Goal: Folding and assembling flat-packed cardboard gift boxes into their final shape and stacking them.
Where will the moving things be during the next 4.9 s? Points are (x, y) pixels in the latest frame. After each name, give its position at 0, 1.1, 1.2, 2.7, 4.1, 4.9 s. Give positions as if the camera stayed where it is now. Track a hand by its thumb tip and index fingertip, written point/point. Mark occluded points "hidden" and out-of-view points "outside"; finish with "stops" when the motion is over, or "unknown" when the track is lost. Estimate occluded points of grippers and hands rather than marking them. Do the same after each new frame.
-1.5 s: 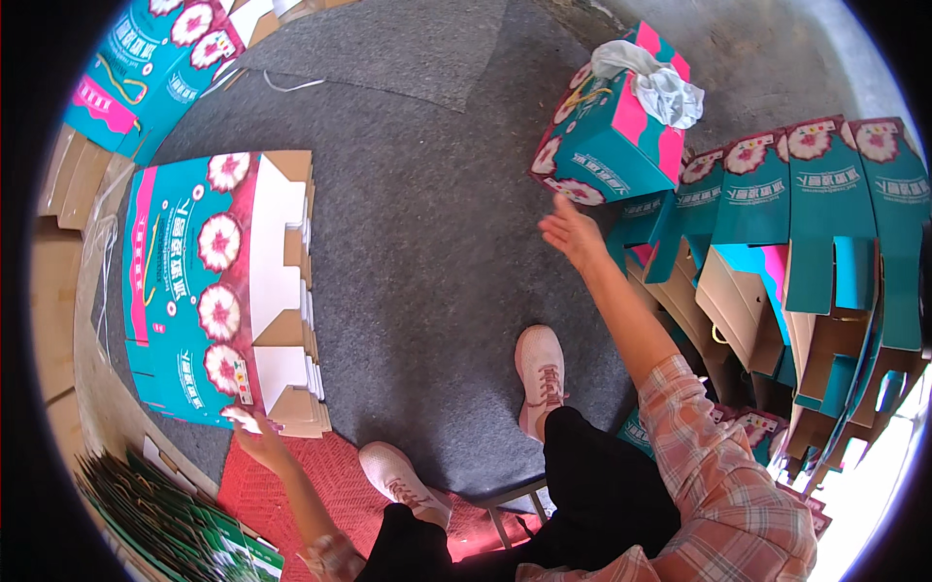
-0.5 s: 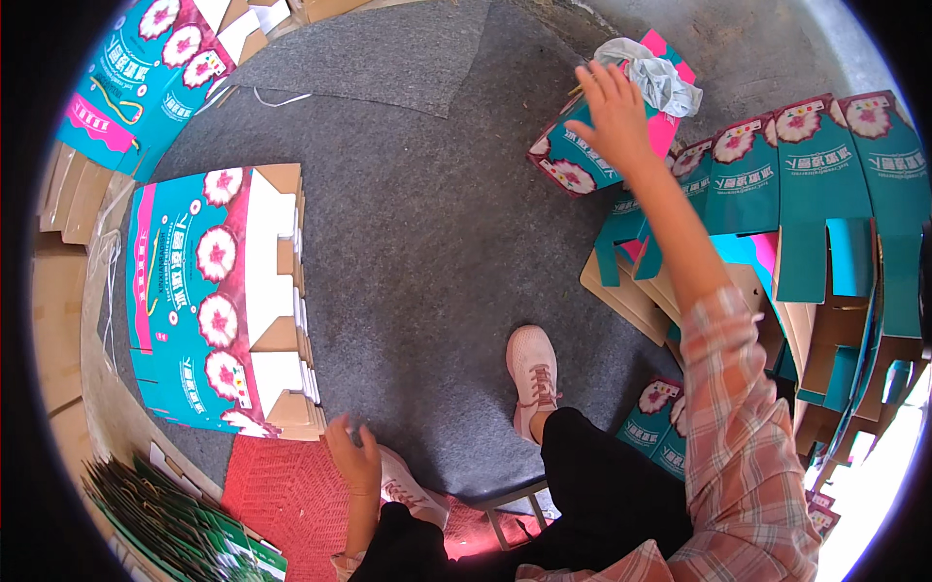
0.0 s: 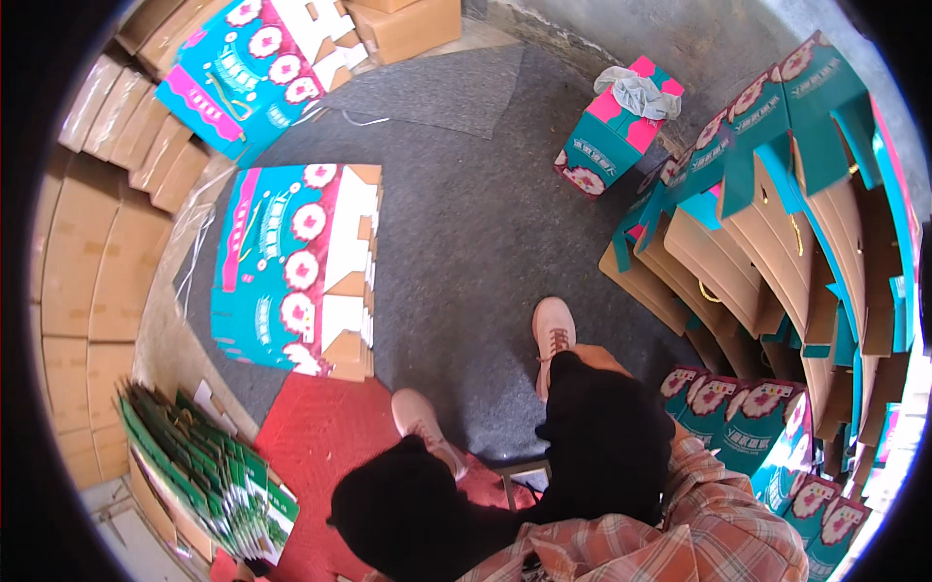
small folding stool: (524, 483) (526, 490) (528, 488) (473, 505) (488, 491) (488, 491)
left hand: (414, 456)/(417, 456) (500, 526)/(497, 530) (501, 528)/(499, 532) (425, 481)/(426, 477) (346, 413)/(341, 407) (353, 332)/(352, 299)
right hand: (561, 360)/(559, 350) (548, 454)/(551, 446) (548, 455)/(551, 447) (489, 538)/(492, 535) (718, 398)/(714, 380) (645, 391)/(640, 370)

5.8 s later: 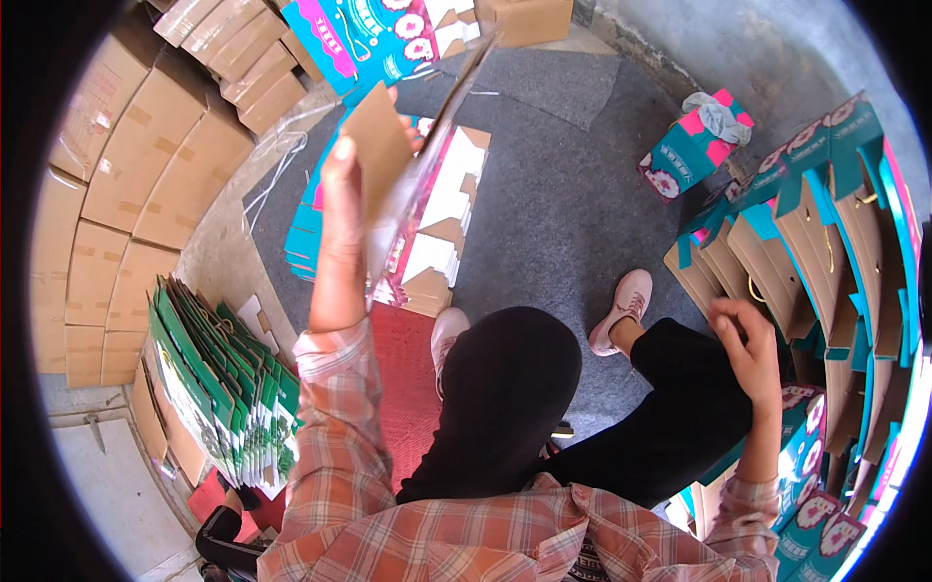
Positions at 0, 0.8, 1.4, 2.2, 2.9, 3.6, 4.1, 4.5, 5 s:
teal gift box with yellow handles: (408, 175) (476, 294) (610, 164) (600, 151) (613, 205) (634, 278) (649, 267) (649, 281) (638, 278)
left hand: (344, 127)/(384, 91) (444, 204)/(525, 214) (402, 249)/(381, 229) (439, 280)/(434, 240) (422, 228)/(410, 201) (651, 325)/(680, 265) (591, 331)/(644, 286) (579, 364)/(635, 333) (591, 365)/(631, 324)
right hand: (719, 320)/(716, 306) (651, 248)/(632, 226) (721, 175)/(716, 180) (726, 182)/(721, 178) (679, 177)/(670, 186) (677, 247)/(678, 256) (707, 218)/(702, 229) (716, 218)/(716, 229) (698, 222)/(705, 225)

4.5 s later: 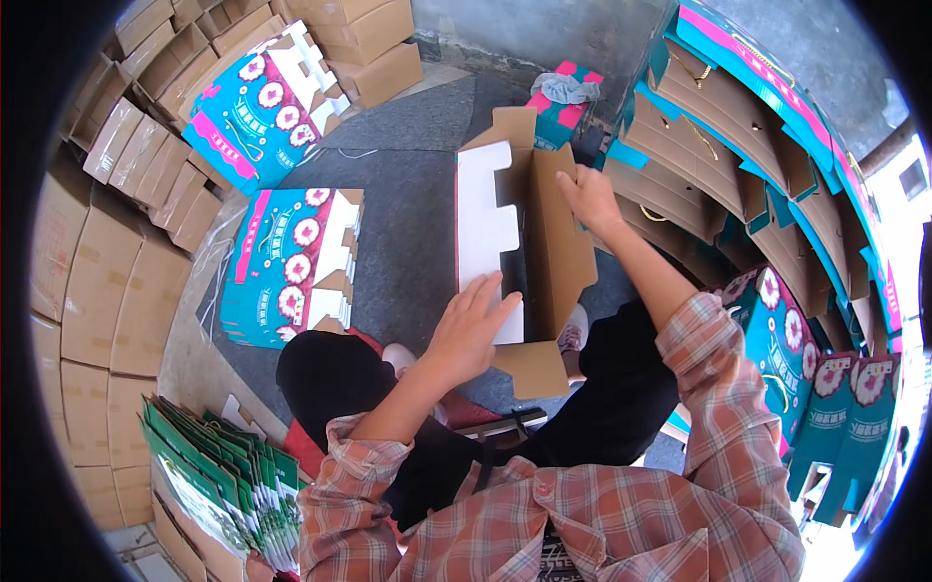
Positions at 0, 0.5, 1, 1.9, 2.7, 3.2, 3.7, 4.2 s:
teal gift box with yellow handles: (524, 244) (514, 245) (518, 248) (524, 247) (513, 250) (506, 248) stops
left hand: (483, 333)/(515, 286) (498, 331)/(517, 283) (504, 330)/(516, 294) (561, 337)/(548, 296) (496, 333)/(501, 308) (497, 310)/(476, 275) (518, 317)/(490, 285) (517, 317)/(497, 285)
right hand: (558, 167)/(569, 177) (544, 178)/(556, 178) (544, 177)/(557, 175) (557, 175)/(571, 149) (579, 165)/(568, 198) (551, 262)/(527, 206) (561, 277)/(532, 230) (551, 267)/(540, 230)

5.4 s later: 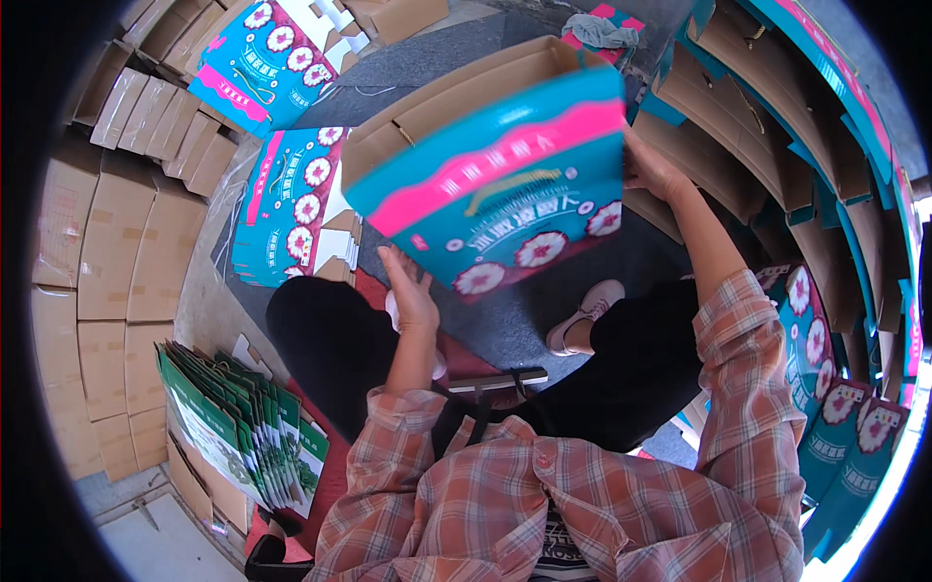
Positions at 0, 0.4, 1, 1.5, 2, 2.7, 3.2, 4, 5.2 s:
teal gift box with yellow handles: (492, 172) (551, 214) (553, 236) (550, 240) (555, 238) (566, 239) (569, 242) (574, 244) (578, 248)
left hand: (383, 245)/(399, 233) (446, 275)/(450, 267) (478, 257)/(442, 250) (480, 253)/(446, 248) (487, 255)/(441, 244) (492, 266)/(446, 220) (359, 290)/(335, 285) (348, 273)/(351, 269) (356, 273)/(364, 282)
right hand: (618, 115)/(601, 139) (637, 159)/(624, 174) (600, 177)/(603, 170) (594, 181)/(593, 176) (602, 141)/(605, 161) (605, 143)/(608, 168) (604, 142)/(610, 161) stops

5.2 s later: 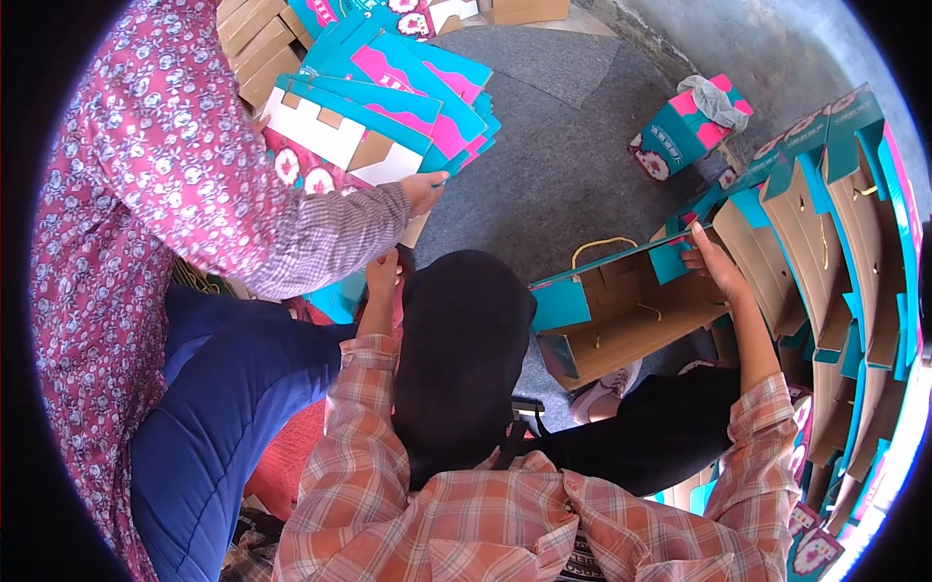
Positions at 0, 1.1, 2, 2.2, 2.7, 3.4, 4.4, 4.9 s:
teal gift box with yellow handles: (626, 306) (628, 300) (613, 293) (614, 295) (607, 300) (625, 300) (625, 303) (610, 301)
bundle of flat teal gift boxes: (371, 131) (371, 131) (371, 131) (371, 131) (371, 131) (371, 131) (371, 131) (341, 181)
left hand: (393, 243)/(397, 254) (391, 253)/(388, 229) (563, 308)/(572, 276) (577, 311)/(592, 259) (592, 298)/(583, 258) (583, 313)/(603, 263) (571, 326)/(579, 277) (287, 291)/(284, 284)
right hand: (699, 220)/(688, 236) (710, 232)/(700, 257) (678, 232)/(679, 245) (680, 233)/(675, 243) (674, 256)/(677, 285) (547, 364)/(560, 350) (579, 336)/(595, 332) (545, 260)/(562, 262)

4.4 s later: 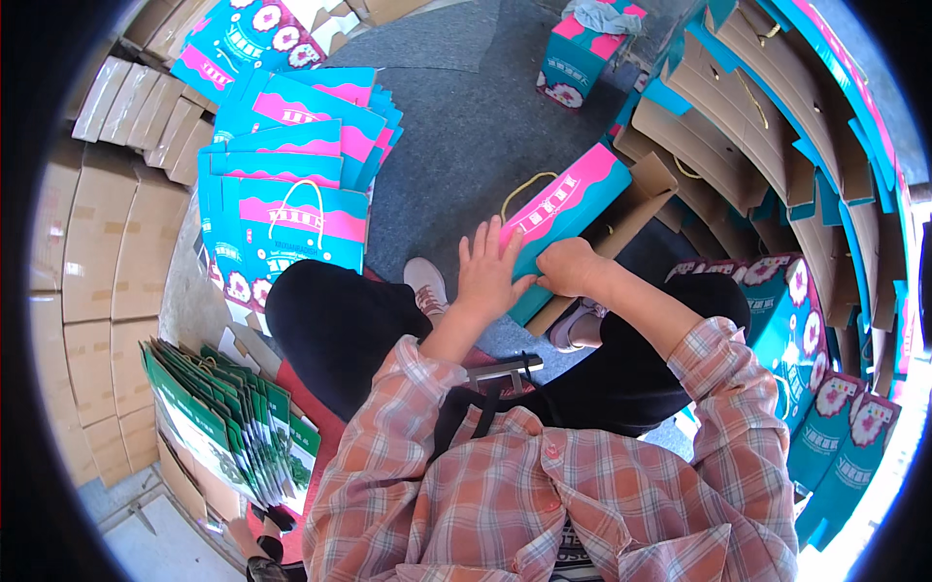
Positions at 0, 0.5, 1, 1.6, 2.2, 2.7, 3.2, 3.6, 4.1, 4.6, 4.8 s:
teal gift box with yellow handles: (582, 233) (563, 236) (556, 254) stops
bundle of flat teal gift boxes: (291, 196) (281, 224) (316, 228) (312, 212) (312, 182) (331, 169) (329, 156) (328, 155) (319, 160) (304, 151) (307, 154)
left hand: (529, 274)/(518, 225) (272, 340)/(267, 335) (302, 331)/(317, 335) (277, 304)/(294, 300) (276, 252)/(278, 261) (284, 221)/(280, 226) (296, 198)/(290, 210) (296, 204)/(293, 214) (296, 222)/(297, 242) (313, 235)/(303, 240) (252, 255)/(251, 238)
right hand: (542, 281)/(557, 271) (475, 221)/(494, 217) (356, 142)/(377, 144) (340, 183)/(357, 169) (373, 97)/(393, 92) (421, 81)/(459, 83) (399, 64)/(407, 73) (398, 86)/(407, 97) (399, 89)/(430, 98) (628, 181)/(614, 154) (708, 197)/(686, 176)

